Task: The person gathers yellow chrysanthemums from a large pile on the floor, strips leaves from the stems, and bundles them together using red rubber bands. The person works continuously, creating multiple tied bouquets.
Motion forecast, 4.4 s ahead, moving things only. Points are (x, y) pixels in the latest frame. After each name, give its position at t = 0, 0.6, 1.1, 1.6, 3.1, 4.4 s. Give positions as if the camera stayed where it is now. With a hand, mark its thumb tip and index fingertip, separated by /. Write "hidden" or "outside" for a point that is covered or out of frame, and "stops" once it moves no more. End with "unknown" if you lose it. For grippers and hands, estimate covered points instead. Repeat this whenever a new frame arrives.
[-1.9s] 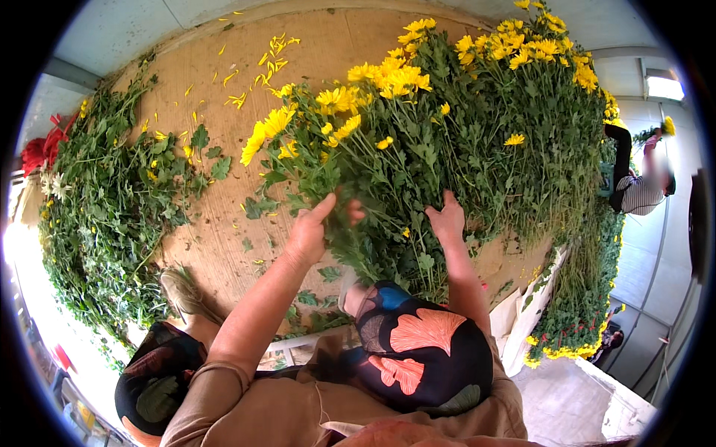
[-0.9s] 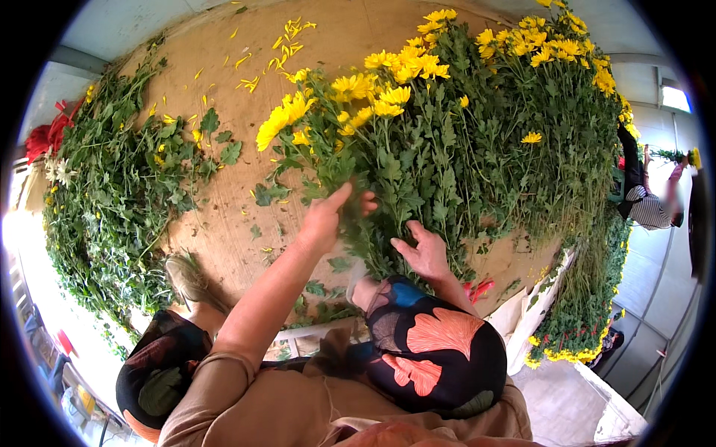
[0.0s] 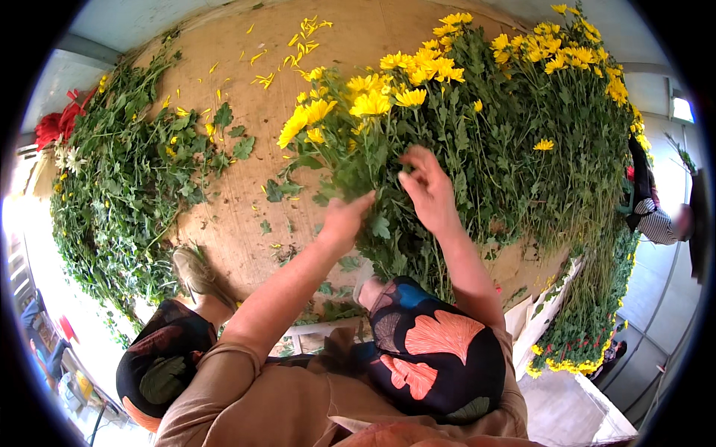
bunch of yellow chrysanthemums: (343, 162) (340, 164) (351, 166) (348, 165) (349, 162) (361, 152)
left hand: (369, 195)/(369, 191) (364, 194)/(364, 194) (379, 200)/(377, 193) (380, 199)/(378, 191) (374, 185)/(388, 179) (374, 175)/(388, 180)
right hand: (405, 171)/(406, 158) (478, 205)/(475, 198) (396, 179)/(395, 175) (463, 212)/(460, 205) (438, 207)/(443, 200) (397, 233)/(409, 202)

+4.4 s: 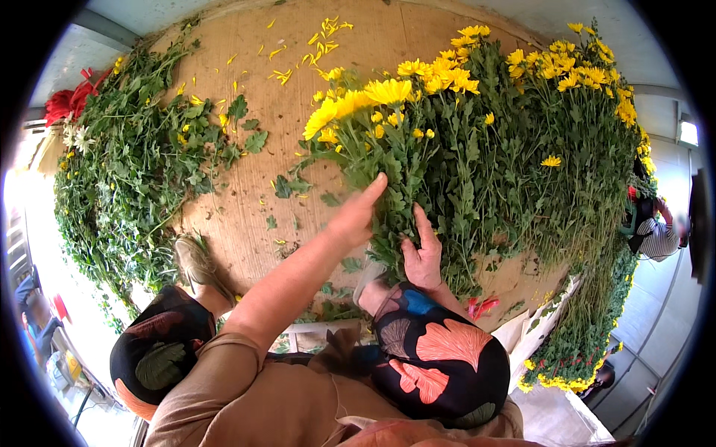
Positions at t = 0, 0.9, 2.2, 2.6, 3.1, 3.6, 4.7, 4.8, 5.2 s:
bunch of yellow chrysanthemums: (371, 154) (345, 162) (362, 152) (354, 157) (328, 162) (326, 161) (325, 163) (321, 160) (318, 163)
chrysanthemum sprig with several yellow blooms: hidden hidden hidden hidden (406, 154) (406, 155) (574, 183) (610, 235) (603, 171)
left hand: (383, 178)/(396, 184) (366, 185)/(378, 183) (358, 167)/(389, 169) (375, 180)/(387, 182) (351, 181)/(360, 179) (348, 179)/(356, 178) stops
right hand: (402, 236)/(416, 207) (518, 230)/(528, 226) (396, 227)/(393, 212) (388, 227)/(387, 206) (438, 205)/(443, 197) (433, 187)/(434, 181) (554, 223)/(537, 229) (583, 262)/(565, 263) (599, 243)/(589, 253)

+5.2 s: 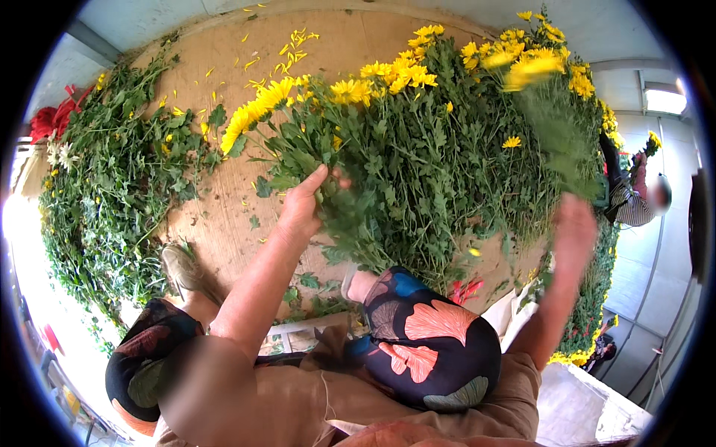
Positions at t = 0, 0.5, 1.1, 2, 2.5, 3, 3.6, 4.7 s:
bunch of yellow chrysanthemums: (299, 156) (304, 148) (315, 148) (336, 159) (335, 153) (337, 148) (321, 154) (348, 153)
chrysanthemum sprig with several yellow blooms: (556, 129) (370, 162) (388, 161) hidden hidden hidden hidden hidden
left hand: (325, 166)/(335, 167) (331, 166)/(351, 163) (342, 168)/(361, 160) (361, 180)/(375, 176) (363, 191)/(365, 181) (353, 166)/(372, 172) (334, 170)/(352, 174) (363, 166)/(371, 165)
right hand: (567, 197)/(560, 210) (383, 214)/(387, 225) (391, 188)/(388, 185) (472, 159)/(475, 156) (354, 193)/(367, 158) (355, 187)/(359, 157) (351, 192)/(345, 169) (494, 190)/(498, 188)

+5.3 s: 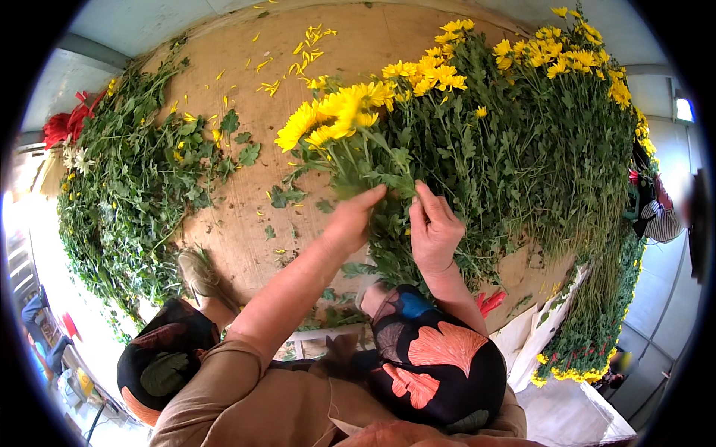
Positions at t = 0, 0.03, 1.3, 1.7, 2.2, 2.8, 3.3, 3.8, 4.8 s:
bunch of yellow chrysanthemums: (357, 162) (355, 162) (349, 167) (347, 165) (348, 165) (353, 169) (332, 181) (332, 182) (324, 174)
single-bloom yellow chrysanthemum stem: (386, 151) (381, 153) (424, 142) hidden hidden hidden hidden hidden hidden
stem with small yellow bud: hidden hidden hidden hidden hidden hidden (369, 171) (464, 184) (509, 221)
left hand: (380, 187)/(392, 185) (379, 187)/(391, 186) (372, 178)/(385, 183) (370, 181)/(382, 183) (370, 177)/(390, 181) (374, 181)/(393, 181) (339, 191)/(373, 189) (340, 188)/(365, 180) (333, 180)/(347, 187)
right hand: (418, 202)/(422, 183) (416, 205)/(419, 184) (460, 205)/(462, 182) (401, 224)/(399, 192) (433, 210)/(439, 185) (399, 230)/(396, 197) (421, 227)/(420, 212) (479, 173)/(468, 173) (441, 188)/(460, 169)

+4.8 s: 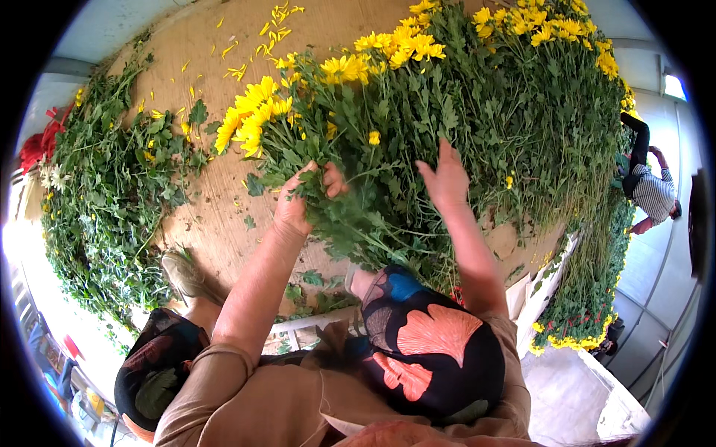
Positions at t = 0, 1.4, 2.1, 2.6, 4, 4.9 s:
bunch of yellow chrysanthemums: (300, 156) (298, 152) (305, 135) (302, 142) (309, 145) hidden
left hand: (309, 162)/(325, 168) (324, 153)/(331, 160) (317, 140)/(342, 148) (333, 153)/(343, 150) (346, 169)/(367, 171) unknown
right hand: (425, 161)/(444, 141) (408, 150)/(412, 139) (401, 203)/(399, 181) (376, 220)/(371, 204) (380, 208)/(370, 177) (472, 285)/(492, 274)

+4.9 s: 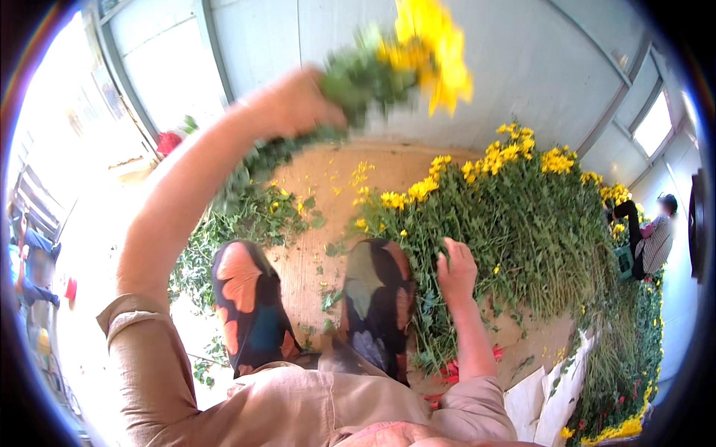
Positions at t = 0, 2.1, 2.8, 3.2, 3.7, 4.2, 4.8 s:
bunch of yellow chrysanthemums: (364, 80) (357, 254) (355, 251) (351, 249) (352, 249) (351, 248) (359, 251)
bundle of red ties: (456, 369) (456, 369) (468, 377) (468, 377) (470, 377) (468, 379) (479, 367)
left hand: (342, 125)/(340, 109) (284, 273)/(297, 240) (280, 271)/(294, 236) stops
right hand: (442, 256)/(447, 240) (436, 380)/(437, 382) (436, 406)/(439, 410) (436, 409)/(440, 413) (465, 407)/(462, 411) (459, 414)/(462, 414) (453, 376)/(451, 374)

